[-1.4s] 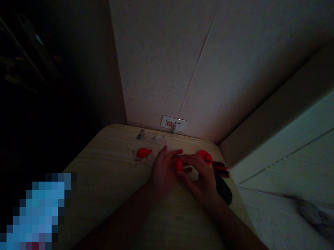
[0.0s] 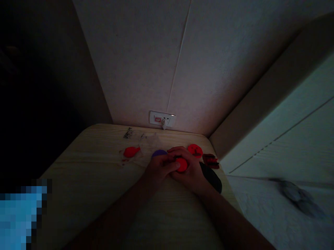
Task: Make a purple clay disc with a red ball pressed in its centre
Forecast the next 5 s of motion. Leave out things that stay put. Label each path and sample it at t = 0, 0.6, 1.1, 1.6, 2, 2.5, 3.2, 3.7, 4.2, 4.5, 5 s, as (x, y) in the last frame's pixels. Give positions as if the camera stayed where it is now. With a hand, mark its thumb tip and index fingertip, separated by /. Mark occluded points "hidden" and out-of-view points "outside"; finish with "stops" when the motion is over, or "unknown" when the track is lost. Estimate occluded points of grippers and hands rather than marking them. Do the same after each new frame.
red clay piece: (181, 165) (182, 166) (182, 169) (181, 170) (182, 171) (182, 169) (182, 169) (182, 171) (180, 171) (181, 167) (182, 167)
left hand: (181, 164)/(180, 162) (181, 165)/(181, 164) (182, 168)/(182, 168) (183, 171)/(181, 171) (182, 173)/(182, 172) (183, 171)/(182, 171) (183, 169)/(182, 171) (183, 174)/(183, 172) (183, 171)/(182, 173) (184, 170)/(182, 171) (184, 168)/(183, 170)
right hand: (167, 170)/(169, 158) (167, 170)/(169, 164) (168, 175)/(174, 171) (168, 176)/(172, 173) (169, 181)/(167, 171) (170, 178)/(169, 169) (169, 175)/(173, 171) (168, 181)/(168, 174) (168, 179)/(168, 172) (166, 174)/(171, 170) (167, 174)/(173, 171)

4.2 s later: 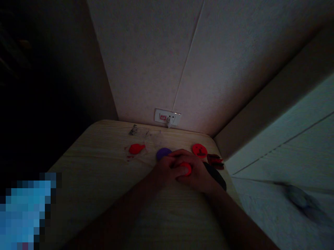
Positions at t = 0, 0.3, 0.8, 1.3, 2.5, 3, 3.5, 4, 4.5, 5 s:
red clay piece: (185, 169) (186, 166) (187, 166) (185, 168) (185, 175) (185, 173) (181, 161) (184, 151) (170, 152) (164, 154)
left hand: (189, 170)/(187, 172) (189, 169)/(187, 170) (190, 167)/(188, 169) (190, 170)/(186, 171) (188, 177)/(188, 175) (188, 171)/(186, 174) (181, 161)/(181, 163) (159, 142)/(162, 149) (159, 146)/(159, 145) (154, 158)/(158, 152)
right hand: (173, 177)/(173, 171) (172, 172)/(176, 168) (172, 172)/(178, 170) (173, 176)/(179, 168) (170, 190)/(175, 182) (168, 186)/(172, 177) (177, 173)/(174, 155) (180, 158)/(182, 144) (171, 157)/(171, 146) (166, 158)/(163, 150)

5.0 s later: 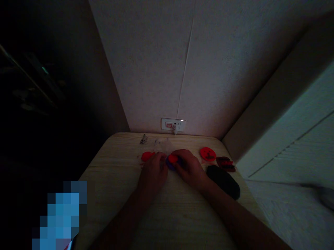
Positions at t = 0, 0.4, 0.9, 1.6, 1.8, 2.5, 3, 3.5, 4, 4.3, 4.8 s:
red clay piece: (173, 159) (172, 159) (173, 159) (174, 162) (176, 163) (177, 164) (178, 165) (178, 159) (172, 175) stops
purple clay disc: (173, 163) (173, 162) (173, 162) (177, 159) (179, 160) (180, 161) (181, 161) (179, 158) (173, 172) stops
red clay piece: (147, 156) (147, 156) (147, 156) (147, 156) (147, 156) (147, 156) (147, 156) (147, 156) (149, 156) (160, 153) (180, 164)
left hand: (164, 164)/(167, 158) (164, 164)/(167, 159) (167, 161)/(167, 155) (176, 160)/(170, 156) (178, 161)/(174, 156) (179, 162)/(176, 157) (178, 162)/(177, 157) (168, 153)/(169, 154) (148, 158)/(148, 156) (161, 157)/(161, 152) (180, 166)/(180, 162)
right hand: (175, 163)/(172, 156) (174, 163)/(171, 158) (179, 161)/(180, 149) (177, 166)/(178, 155) (178, 163)/(178, 159) (179, 163)/(179, 159) (179, 163)/(179, 159) (184, 161)/(184, 149) (180, 170)/(176, 159) (187, 160)/(185, 149) (179, 171)/(177, 162)

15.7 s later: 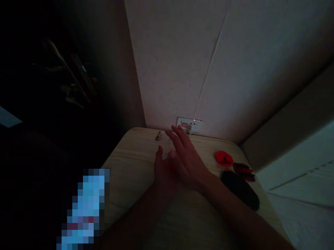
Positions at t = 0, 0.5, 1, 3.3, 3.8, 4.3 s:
right hand: (169, 153)/(166, 132) (151, 175)/(151, 147) (166, 154)/(156, 146) (147, 183)/(145, 153) (146, 183)/(144, 152) (178, 145)/(168, 134)

